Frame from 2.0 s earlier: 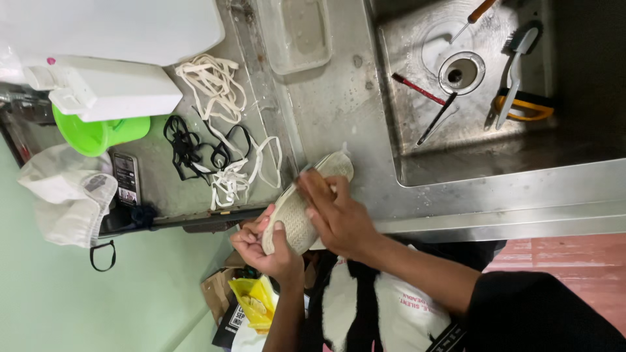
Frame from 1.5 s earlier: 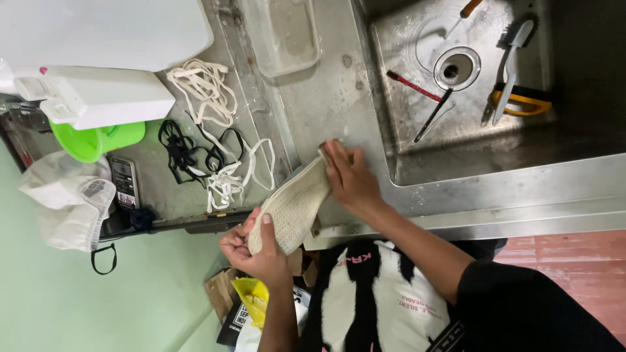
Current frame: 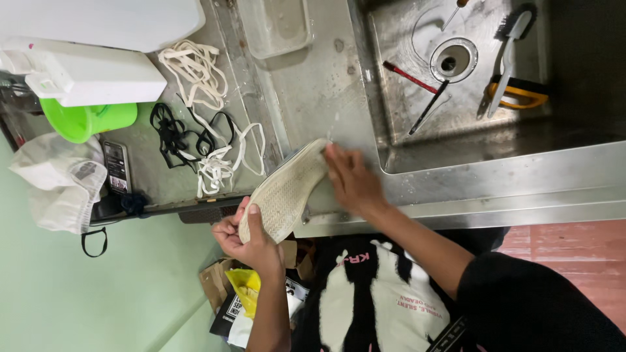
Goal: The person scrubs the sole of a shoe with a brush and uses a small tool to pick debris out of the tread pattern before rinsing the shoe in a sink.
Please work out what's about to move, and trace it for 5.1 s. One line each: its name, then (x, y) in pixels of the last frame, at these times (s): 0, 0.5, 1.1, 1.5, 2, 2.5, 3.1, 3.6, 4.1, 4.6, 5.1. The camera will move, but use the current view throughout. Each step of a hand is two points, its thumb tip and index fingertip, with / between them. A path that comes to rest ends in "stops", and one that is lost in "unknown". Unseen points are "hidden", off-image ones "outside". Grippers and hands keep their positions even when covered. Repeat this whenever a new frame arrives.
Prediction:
sneaker with cream rubber sole: (285, 193) (286, 193) (286, 196) (276, 197) (277, 192) (272, 192) (274, 195) (276, 189) (277, 188) (271, 195) (273, 198)
wooden block scrub brush: (334, 159) (301, 202) (304, 199) (312, 163) (322, 148) (309, 166) (306, 166) (325, 149) (276, 202) (285, 165) (279, 165)
left hand: (252, 206)/(232, 233) (249, 208)/(231, 235) (251, 213)/(235, 239) (245, 201)/(227, 224) (242, 204)/(227, 225) (240, 207)/(226, 227) (247, 204)/(230, 226) (246, 199)/(228, 221) (216, 229)/(230, 223) stops
right hand: (331, 172)/(327, 145) (299, 221)/(280, 196) (309, 221)/(295, 189) (317, 172)/(300, 150) (310, 169)/(311, 138) (300, 187)/(297, 154) (292, 188)/(294, 155) (312, 168)/(315, 138) (261, 228)/(256, 194) (271, 190)/(269, 155) (266, 187)/(262, 148)

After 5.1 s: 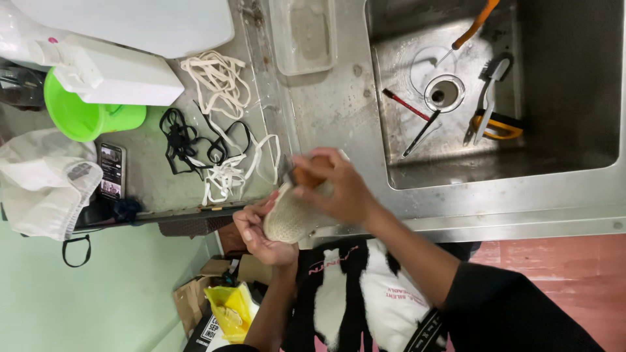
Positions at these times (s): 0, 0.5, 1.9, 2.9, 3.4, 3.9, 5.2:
sneaker with cream rubber sole: (298, 204) (298, 198) (320, 224) (326, 202) (301, 216) (351, 197) (372, 143)
wooden block scrub brush: (308, 173) (308, 172) (443, 182) (427, 206) (404, 187) (390, 152) (394, 131)
left hand: (243, 231)/(257, 226) (243, 223)/(256, 219) (246, 234)/(239, 248) (331, 226)/(273, 216) (331, 286)/(209, 249) (364, 234)/(320, 179) (381, 180)/(341, 131)
right hand: (295, 193)/(293, 157) (295, 196)/(293, 158) (407, 202)/(419, 172) (403, 235)/(396, 187) (383, 220)/(368, 172) (386, 176)/(371, 137) (401, 132)/(398, 112)

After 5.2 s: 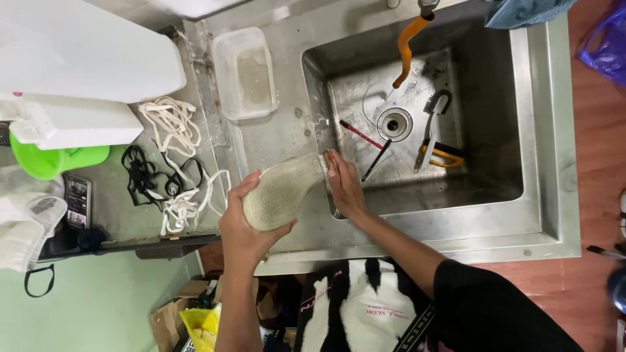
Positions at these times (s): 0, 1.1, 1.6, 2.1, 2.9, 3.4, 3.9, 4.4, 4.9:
wooden block scrub brush: (329, 170) (321, 178) (320, 158) (313, 166) (298, 169) (310, 154) (330, 162) (324, 181) (334, 176)
left hand: (294, 223)/(255, 183) (288, 221)/(245, 184) (285, 220)/(240, 182) (287, 221)/(246, 184) (287, 232)/(248, 196) (289, 231)/(248, 197) (287, 234)/(245, 202) (288, 233)/(244, 199) (292, 231)/(248, 199)
right hand: (333, 172)/(333, 153) (323, 190)/(325, 164) (320, 169)/(324, 142) (314, 182)/(313, 152) (296, 188)/(294, 157) (305, 165)/(302, 136) (329, 168)/(331, 144) (322, 196)/(329, 168) (329, 182)/(341, 158)

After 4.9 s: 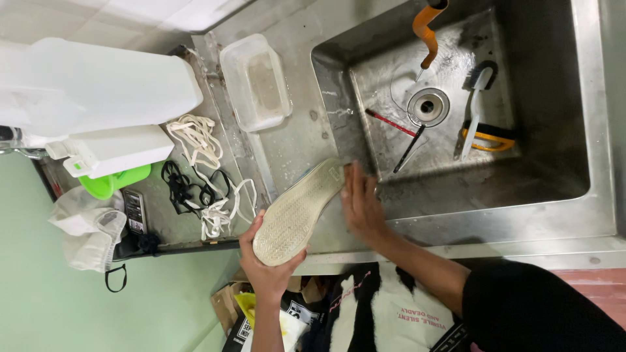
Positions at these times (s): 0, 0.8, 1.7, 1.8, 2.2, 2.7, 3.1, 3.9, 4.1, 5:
sneaker with cream rubber sole: (295, 213) (297, 213) (291, 216) (293, 214) (290, 220) (293, 222) (292, 226) (227, 299) (224, 308) (394, 162)
wooden block scrub brush: (350, 183) (352, 179) (315, 182) (335, 150) (317, 166) (288, 221) (319, 183) (317, 198) (318, 205) (320, 204)
orange faucet hose: (424, 31) (424, 31) (424, 31) (424, 31) (424, 31) (424, 31) (424, 31) (424, 31) (424, 31) (446, 37)
left hand: (306, 249)/(259, 220) (305, 250)/(258, 221) (303, 252)/(259, 223) (304, 251)/(260, 222) (304, 253)/(261, 225) (302, 253)/(255, 227) (307, 254)/(259, 226) (244, 344)/(179, 329) outside/(167, 350) (400, 183)/(371, 165)
right hand: (346, 190)/(357, 163) (350, 187)/(350, 159) (313, 199)/(307, 167) (338, 158)/(336, 136) (317, 179)/(310, 159) (296, 234)/(274, 215) (319, 194)/(317, 174) (320, 209)/(319, 171) (319, 219)/(320, 180) (477, 89)/(479, 75)

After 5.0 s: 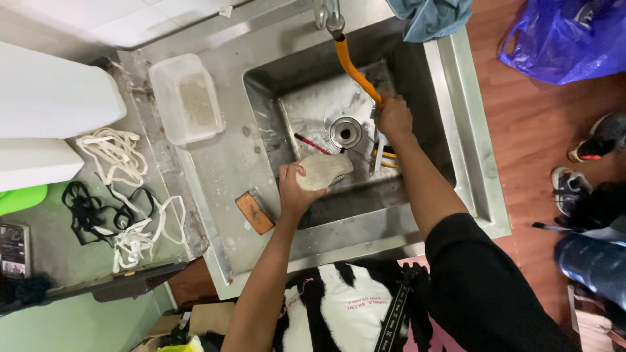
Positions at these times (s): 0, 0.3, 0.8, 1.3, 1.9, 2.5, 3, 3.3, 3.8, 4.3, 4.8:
sneaker with cream rubber sole: (322, 171) (327, 186) (327, 188) (326, 189) (327, 189) (325, 191) (326, 188) (314, 195) (206, 300) (183, 301) (185, 270)
orange faucet hose: (354, 73) (363, 87) (348, 94) (344, 96) (343, 102) (350, 106) (346, 92) (357, 92) (340, 106) (348, 106) (341, 95)
left hand: (328, 190)/(302, 174) (330, 204)/(313, 188) (319, 207)/(311, 193) (321, 211)/(313, 195) (323, 211)/(313, 196) (323, 210)/(314, 195) (323, 206)/(311, 193) (310, 224)/(280, 209) (240, 315)/(172, 312) (210, 305)/(148, 306) (205, 282)/(147, 284)
right hand: (380, 114)/(380, 104) (389, 137)/(390, 132) (363, 153)/(365, 148) (357, 158)/(357, 154) (343, 167)/(346, 163) (333, 170)/(338, 170) (357, 150)/(362, 151) (383, 139)/(369, 142) (374, 160)/(369, 163) (368, 160)/(368, 165) (337, 151)/(336, 152)

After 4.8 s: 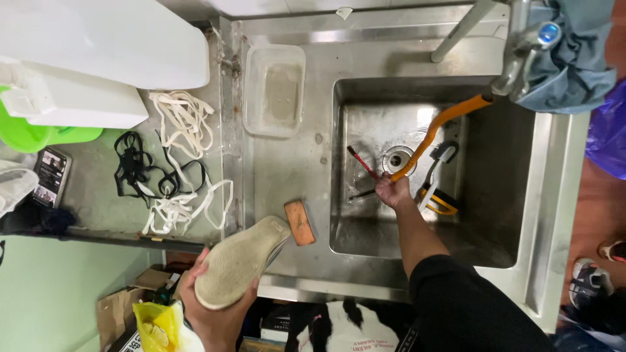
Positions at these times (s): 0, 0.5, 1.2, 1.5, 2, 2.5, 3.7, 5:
sneaker with cream rubber sole: (242, 262) (246, 235) (249, 252) (250, 267) (249, 284) (237, 294) (241, 301) (251, 294)
orange faucet hose: (433, 129) (445, 103) stops
red toothbrush: (362, 162) (358, 157) (398, 153) (381, 153) (328, 101) (291, 88) (295, 218) (301, 255)
left hand: (257, 280)/(205, 267) (248, 254)/(199, 238) (271, 266)/(222, 262) (274, 293)/(222, 281) (265, 314)/(212, 289) (254, 321)/(200, 302) (263, 327)/(212, 307) (270, 327)/(220, 315)
right hand: (389, 173)/(389, 174) (360, 161)/(368, 155) (398, 158)/(401, 140) (381, 159)/(376, 148) (345, 122)/(334, 101) (304, 98)/(306, 92) (295, 228)/(297, 226) (292, 273)/(296, 276)

